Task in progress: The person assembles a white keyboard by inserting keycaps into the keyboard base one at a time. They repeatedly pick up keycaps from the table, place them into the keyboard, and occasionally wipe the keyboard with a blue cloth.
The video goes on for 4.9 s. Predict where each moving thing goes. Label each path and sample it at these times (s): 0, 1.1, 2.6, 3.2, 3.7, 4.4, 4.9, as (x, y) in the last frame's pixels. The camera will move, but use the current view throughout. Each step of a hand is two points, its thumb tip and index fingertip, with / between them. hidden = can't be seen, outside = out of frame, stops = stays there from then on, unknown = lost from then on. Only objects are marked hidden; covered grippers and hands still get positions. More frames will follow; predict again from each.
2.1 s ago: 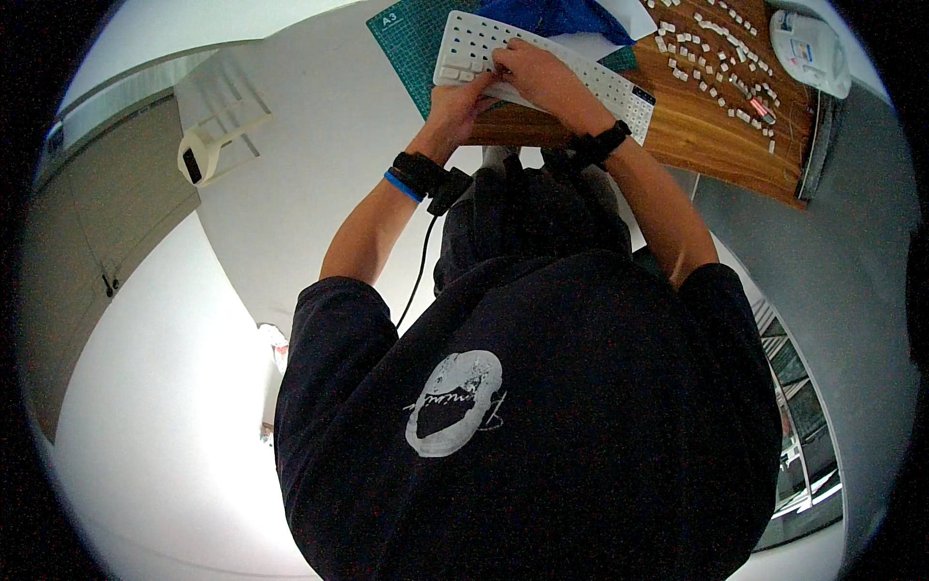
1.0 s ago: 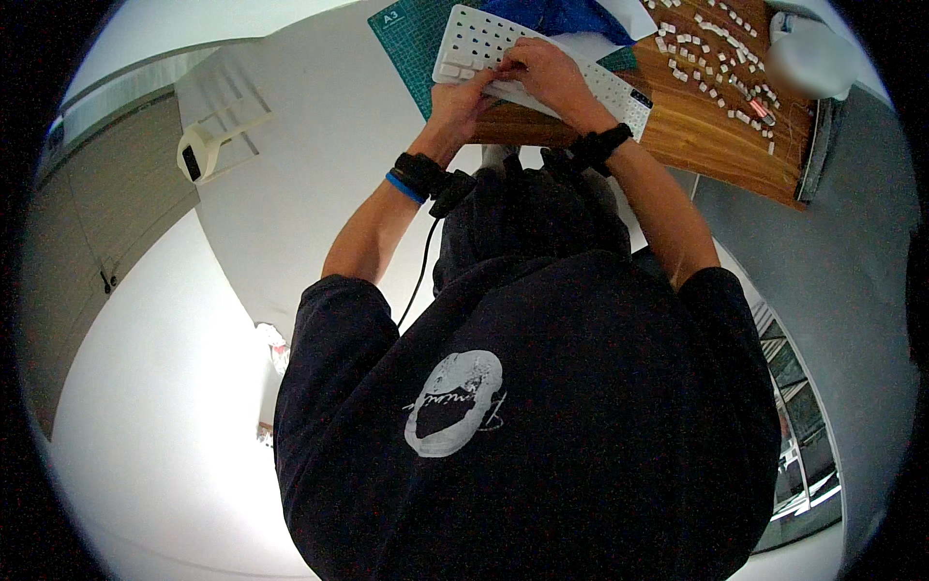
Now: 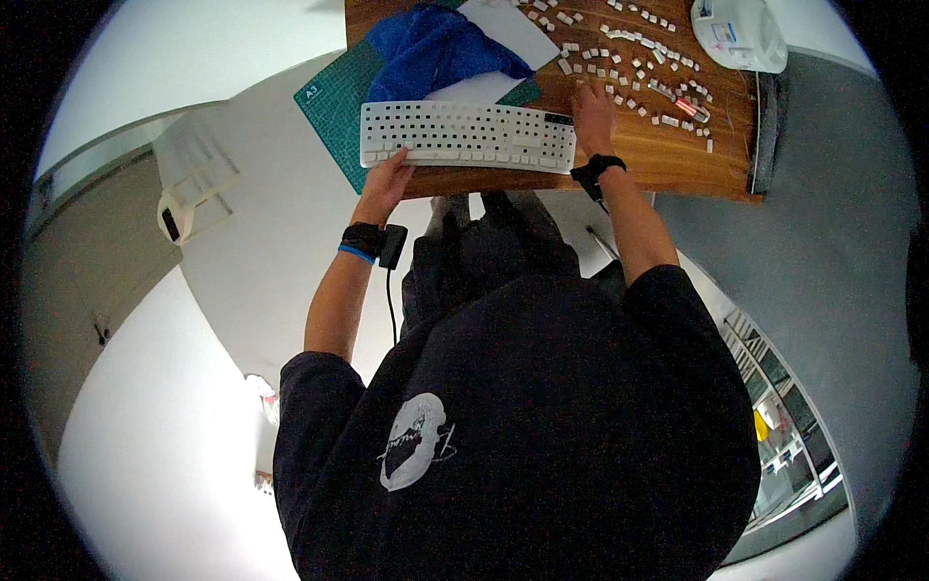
blue cloth: (436, 51) (436, 51) (433, 72) (414, 40) stops
white keycap: (579, 83) (563, 41) (437, 60) (518, 94) (480, 130) (431, 147) (421, 148)
left hand: (410, 160)/(409, 147) (389, 160)/(386, 160) (414, 77)/(411, 59) (369, 77)/(345, 65) (403, 152)/(371, 138) (410, 152)/(406, 142) (411, 155)/(415, 144)
right hand: (577, 96)/(583, 85) (555, 59)/(534, 38) (428, 73)/(437, 63) (509, 102)/(515, 86) (486, 138)/(480, 126) (440, 153)/(448, 140) (436, 154)/(436, 138)

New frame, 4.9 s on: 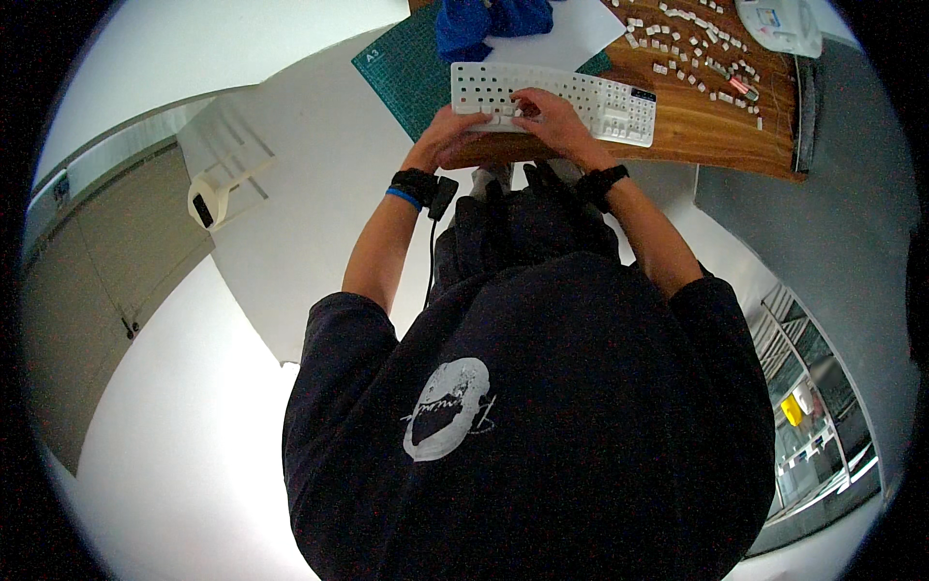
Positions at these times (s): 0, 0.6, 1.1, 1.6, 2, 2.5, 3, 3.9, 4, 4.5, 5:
white keyboard: (555, 102) (548, 104) (538, 110) (538, 110) (538, 110) (538, 110) (538, 110) (538, 110) (535, 111) (546, 110) (552, 106)
white keycap: (515, 106) (550, 85) (618, 63) (608, 57) stops
white keycap: hidden hidden hidden (637, 64) (627, 63) (633, 64) (629, 46) (612, 52) (594, 63) (517, 116) (501, 122)
left hand: (488, 119)/(487, 110) (484, 121)/(483, 108) (477, 125)/(460, 119) (479, 126)/(462, 123) (471, 134)/(455, 130) (475, 129)/(454, 126) (473, 131)/(451, 128) (473, 138)/(456, 131) (471, 138)/(454, 132) (488, 140)/(473, 124) (493, 134)/(480, 119)
right hand: (516, 117)/(514, 102) (543, 90)/(549, 77) (609, 63)/(621, 61) (642, 67)/(646, 56) (627, 66)/(630, 58) (631, 63)/(636, 56) (635, 52)/(626, 40) (617, 63)/(611, 51) (601, 68)/(594, 62) (526, 118)/(517, 117) (507, 126)/(501, 114)

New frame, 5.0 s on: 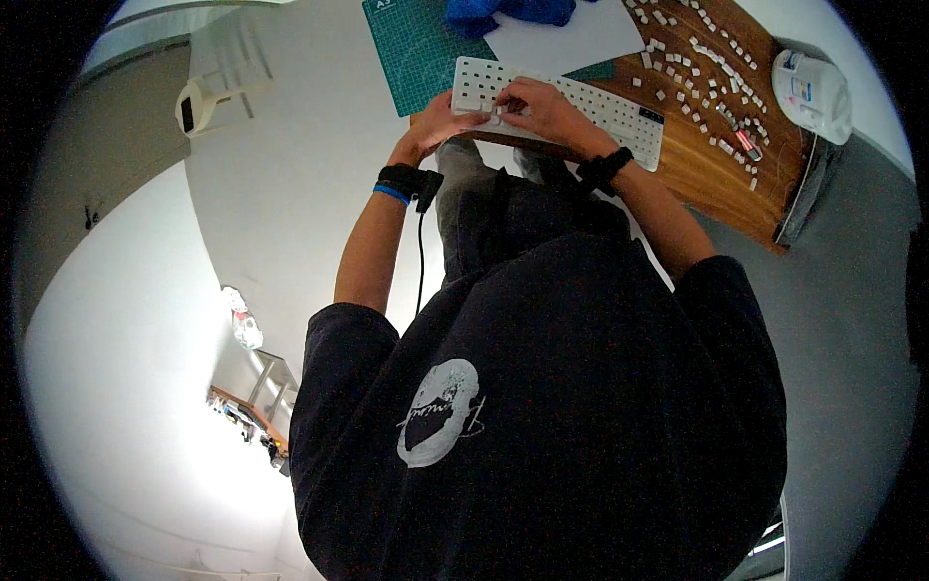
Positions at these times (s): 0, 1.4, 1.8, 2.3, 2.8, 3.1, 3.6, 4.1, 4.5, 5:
white keyboard: (560, 109) (557, 107) (557, 107) (556, 107) (555, 107) (558, 106) (549, 90) stops
white keycap: (501, 109) (521, 109) (520, 104) (524, 105) (522, 108) (521, 108) (521, 97) (520, 91) stops
left hand: (488, 119)/(481, 99) (486, 116)/(482, 103) (485, 116)/(481, 102) (487, 115)/(481, 101) (487, 113)/(482, 103) (487, 115)/(481, 104) (478, 100)/(482, 89) (493, 118)/(497, 94) stops
right hand: (505, 115)/(503, 101) (524, 111)/(525, 101) (526, 108)/(519, 95) (528, 112)/(526, 99) (526, 116)/(521, 102) (526, 115)/(523, 102) (525, 104)/(521, 90) (524, 97)/(523, 87) stops

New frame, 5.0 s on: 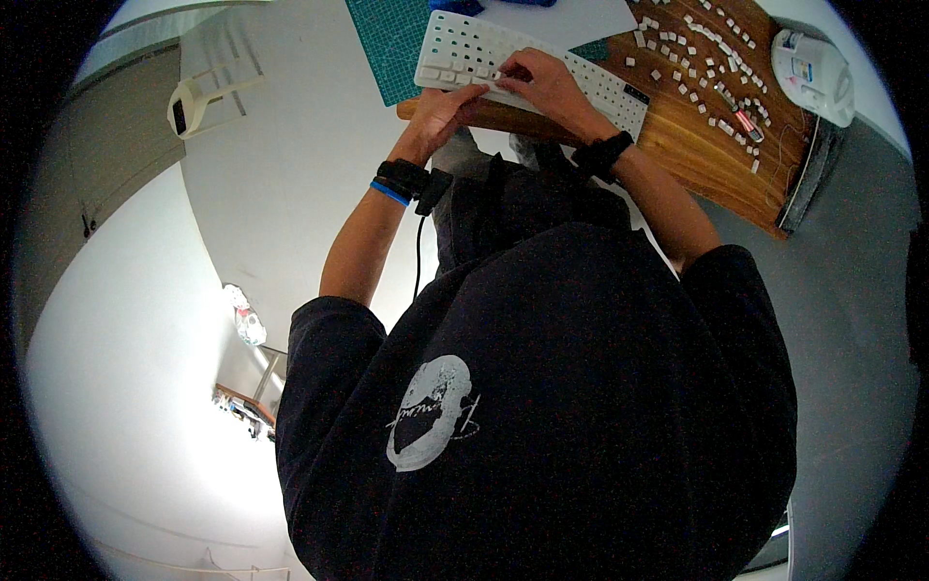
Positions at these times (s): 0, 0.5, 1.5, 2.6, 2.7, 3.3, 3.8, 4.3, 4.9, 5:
white keycap: hidden hidden hidden hidden hidden hidden (622, 59) (621, 56) (533, 55) (528, 57)
left hand: (484, 100)/(481, 80) (480, 104)/(486, 79) (486, 88)/(485, 68) (490, 75)/(479, 61) (490, 75)/(479, 61) (479, 69)/(479, 63) (479, 72)/(480, 66) (467, 69)/(474, 64) (475, 67)/(476, 61) (476, 66)/(476, 60)
right hand: (503, 81)/(505, 69) (501, 79)/(505, 70) (500, 74)/(500, 67) (492, 67)/(497, 62) (492, 67)/(497, 62) (564, 49)/(564, 46) (632, 76)/(646, 63) (623, 57)/(626, 45) (541, 67)/(525, 51) (538, 70)/(522, 54)

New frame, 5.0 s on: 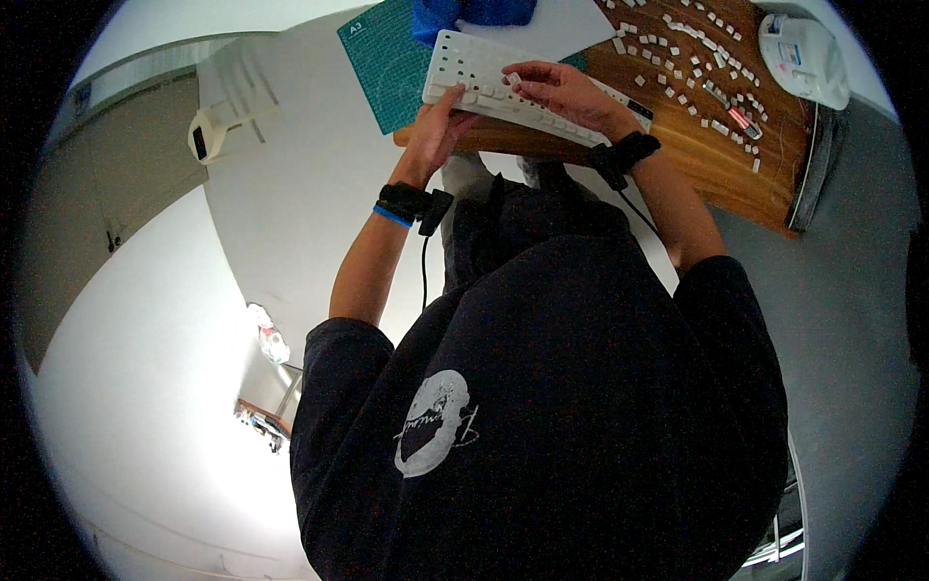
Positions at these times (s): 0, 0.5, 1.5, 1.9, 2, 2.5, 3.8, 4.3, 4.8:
white keycap: (512, 78) (501, 86) (491, 89) (482, 90) (481, 90) (498, 78) (478, 86) (477, 82) (496, 67)
left hand: (465, 92)/(467, 86) (458, 87)/(470, 86) (461, 91)/(470, 86) (471, 107)/(474, 92) (474, 114)/(474, 94) (474, 114)/(477, 96) (474, 110)/(475, 88) (472, 108)/(476, 85) (472, 94)/(476, 86)
right hand: (522, 90)/(508, 77) (501, 96)/(497, 81) (495, 95)/(491, 80) (486, 96)/(485, 83) (486, 95)/(486, 83) (500, 83)/(494, 73) (482, 90)/(480, 78) (480, 88)/(477, 75) (497, 75)/(493, 62)

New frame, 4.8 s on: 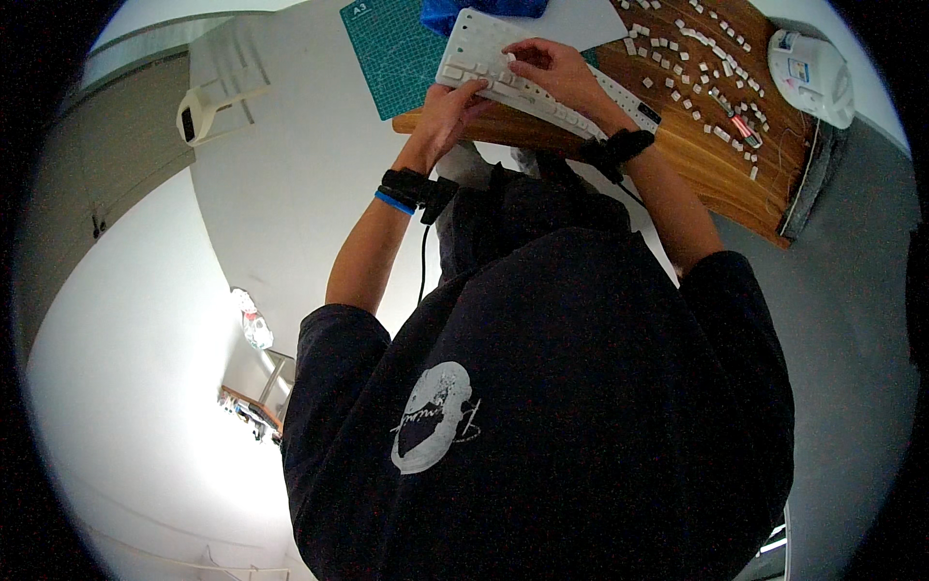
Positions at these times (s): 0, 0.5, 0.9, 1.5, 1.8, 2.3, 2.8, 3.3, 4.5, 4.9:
white keycap: (647, 83) (647, 83) (647, 83) (647, 83) (647, 83) (647, 83) (647, 83) (643, 87) (562, 57) (548, 27)
white keycap: (509, 58) (512, 60) (510, 58) (491, 71) (488, 72) (484, 77) (484, 72) (484, 72) hidden hidden
left hand: (483, 83)/(487, 76) (487, 97)/(487, 75) (484, 99)/(486, 77) (482, 94)/(485, 74) (482, 95)/(481, 68) (480, 91)/(481, 79) (477, 80)/(473, 72) (475, 103)/(472, 73) (475, 85)/(478, 78) (454, 74)/(440, 71)
right hand: (512, 66)/(507, 53) (516, 67)/(507, 54) (513, 69)/(510, 53) (495, 76)/(499, 65) (494, 75)/(497, 65) (493, 79)/(491, 73) (503, 70)/(501, 62) (640, 84)/(649, 75) (556, 66)/(551, 50) (546, 38)/(546, 30)

